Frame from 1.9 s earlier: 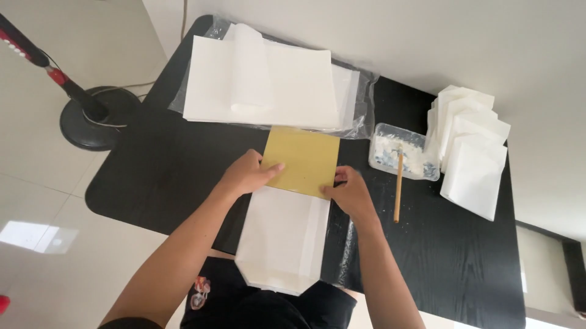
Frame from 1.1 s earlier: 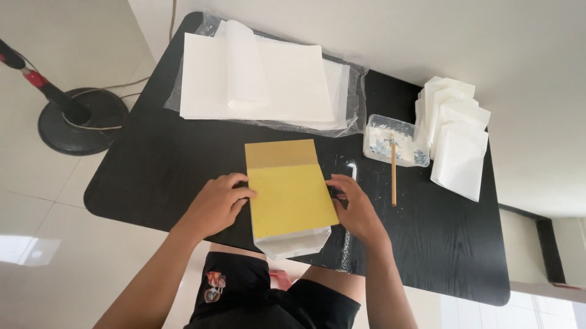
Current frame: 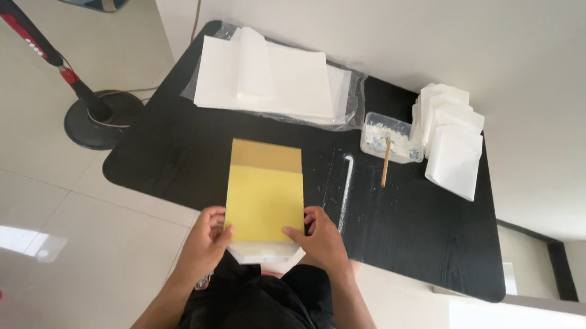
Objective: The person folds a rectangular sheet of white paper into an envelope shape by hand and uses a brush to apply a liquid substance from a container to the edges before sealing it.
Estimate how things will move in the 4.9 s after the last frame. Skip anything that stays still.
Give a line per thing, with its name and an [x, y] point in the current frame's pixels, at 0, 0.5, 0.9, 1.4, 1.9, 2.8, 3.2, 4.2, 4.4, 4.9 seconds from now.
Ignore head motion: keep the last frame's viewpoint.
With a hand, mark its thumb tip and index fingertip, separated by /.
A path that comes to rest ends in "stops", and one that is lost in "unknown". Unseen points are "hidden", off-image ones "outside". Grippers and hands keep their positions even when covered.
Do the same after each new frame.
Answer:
yellow cardboard template: [265, 194] [315, 221] [381, 208] [372, 205] [346, 198] [282, 154] [285, 184] [266, 196] [270, 197] [281, 203]
folded white paper envelope: [264, 252] [254, 239] [305, 182] [294, 179] [263, 183] [251, 198] [332, 232] [466, 177] [460, 177] [456, 189]
left hand: [234, 227]/[227, 211] [252, 204]/[261, 191] [293, 197]/[293, 192] [289, 195]/[295, 193] [266, 199]/[271, 203] [205, 200]/[209, 202] [255, 232]/[269, 219] [271, 208]/[247, 181] [271, 209]/[252, 183] [271, 221]/[251, 187]
right hand: [286, 229]/[304, 213] [364, 225]/[379, 219] [435, 232]/[436, 242] [421, 226]/[423, 232] [399, 209]/[406, 216] [305, 154]/[308, 148] [361, 264]/[364, 264] [464, 198]/[491, 206] [472, 193]/[486, 200] [448, 238]/[449, 240]

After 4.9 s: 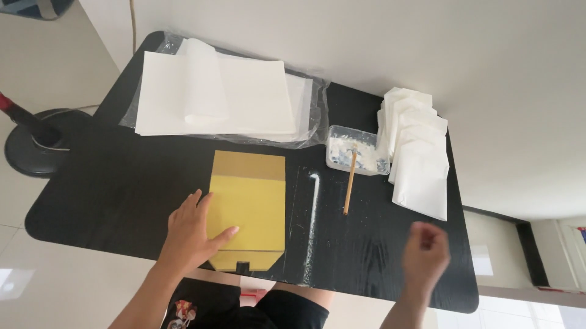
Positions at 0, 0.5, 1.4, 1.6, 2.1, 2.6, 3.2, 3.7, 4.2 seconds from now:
yellow cardboard template: [247, 208] [258, 199] [266, 220] [264, 201] [269, 193] [263, 197] [257, 200] [272, 199] [276, 177]
white paper sheet: [203, 82] [203, 82] [203, 82] [203, 82] [203, 82] [204, 90] [152, 147] [152, 195] [160, 200]
left hand: [236, 229]/[213, 195] [246, 233]/[217, 201] [272, 232]/[247, 192] [270, 202]/[245, 166] [274, 189]/[252, 154] [211, 127]/[194, 105] [80, 156]/[77, 140] [83, 208]/[47, 209] [222, 244]/[215, 214]
right hand: [417, 226]/[419, 227] [280, 233]/[295, 219] [274, 229]/[289, 203] [269, 232]/[283, 205] [260, 238]/[287, 201] [256, 246]/[285, 206] [256, 251]/[284, 203] [280, 237]/[281, 237] [312, 202]/[312, 199]

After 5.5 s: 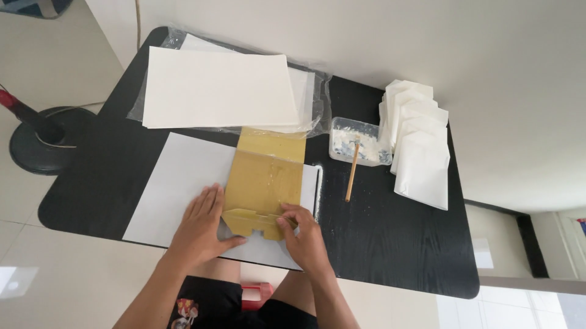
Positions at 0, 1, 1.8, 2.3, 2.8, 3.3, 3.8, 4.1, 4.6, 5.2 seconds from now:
yellow cardboard template: [266, 181] [266, 177] [269, 176] stops
white paper sheet: [215, 192] [217, 187] [224, 184] stops
left hand: [245, 240]/[221, 187] [252, 233]/[226, 184] [253, 234]/[229, 185] [253, 235]/[231, 188] [256, 234]/[234, 186] [257, 231]/[235, 184] [257, 229]/[240, 186] [259, 231]/[240, 188] [258, 230]/[240, 186] [217, 251]/[202, 189]
right hand: [281, 221]/[281, 219] [278, 215]/[283, 214] [282, 213]/[287, 214] [284, 207]/[287, 210] [282, 210]/[285, 214] [280, 220]/[286, 221] [270, 230]/[283, 218] [273, 229]/[286, 204] [273, 227]/[284, 214] [273, 230]/[288, 206]

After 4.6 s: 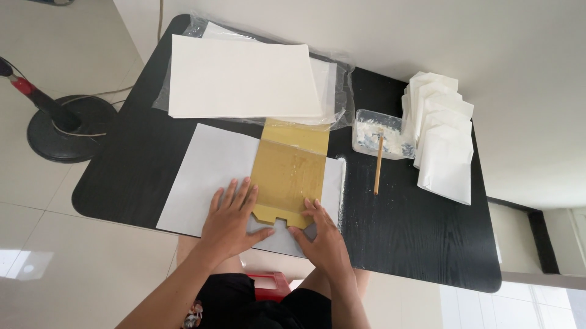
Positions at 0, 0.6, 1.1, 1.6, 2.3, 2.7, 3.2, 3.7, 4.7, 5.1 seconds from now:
yellow cardboard template: [290, 172] [290, 175] [290, 175] [289, 172] [294, 172] [299, 142] stops
white paper sheet: [242, 181] [242, 181] [240, 190] [239, 187] [264, 194] [282, 197] stops
left hand: [274, 230]/[255, 186] [232, 252]/[217, 188] [195, 241]/[180, 194] [195, 235]/[183, 191] [269, 187]/[255, 161] [290, 208]/[273, 172] [293, 208]/[275, 172] [301, 203]/[298, 168] [277, 210]/[268, 174] [301, 208]/[297, 169]
right hand: [290, 229]/[301, 215] [290, 232]/[305, 207] [303, 220]/[303, 219] [297, 223]/[302, 207] [293, 225]/[301, 216] [306, 218]/[306, 204] [302, 216]/[311, 195] [300, 221]/[311, 201] stops

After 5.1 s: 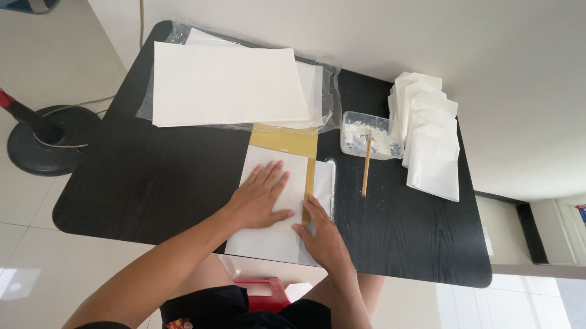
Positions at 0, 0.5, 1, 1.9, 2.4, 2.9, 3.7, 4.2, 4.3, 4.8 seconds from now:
yellow cardboard template: [286, 146] [280, 151] [277, 153] [277, 152] [274, 151] [277, 149] [279, 139] stops
white paper sheet: [272, 204] [266, 216] [263, 221] [260, 219] [262, 217] [267, 214] [270, 195] stops
left hand: [294, 212]/[289, 173] [287, 231]/[283, 189] [282, 238]/[281, 193] [286, 237]/[282, 193] [306, 234]/[288, 187] [298, 231]/[297, 191] [299, 208]/[296, 174] stops
right hand: [294, 226]/[304, 202] [306, 211]/[318, 197] [298, 198]/[315, 175] [300, 206]/[309, 185] [298, 203]/[301, 191] [302, 204]/[304, 191] [299, 236]/[305, 214] [303, 222]/[303, 204] [303, 211]/[304, 195] [307, 179]/[310, 162]

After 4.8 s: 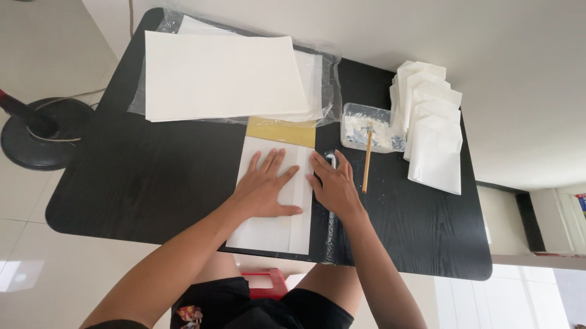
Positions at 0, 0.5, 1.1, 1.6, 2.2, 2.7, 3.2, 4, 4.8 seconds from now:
white paper sheet: [274, 195] [273, 200] [285, 204] stops
wooden-handled glue brush: [366, 160] [366, 160] [366, 160] [420, 127] [407, 134] [448, 133] [400, 185] [395, 179] [391, 166]
left hand: [302, 212]/[298, 169] [299, 220]/[295, 167] [301, 201]/[312, 189] [302, 212]/[311, 198] [300, 222]/[315, 205] [307, 225]/[318, 203] [317, 242]/[327, 201] [316, 243]/[324, 190] [318, 244]/[323, 191]
right hand: [309, 177]/[312, 159] [293, 286]/[315, 219] [352, 176]/[368, 155] [401, 126]/[397, 121] [386, 136]/[379, 137] [436, 134]/[426, 132] [375, 178]/[374, 177] [370, 175]/[369, 177] [367, 167]/[365, 170]

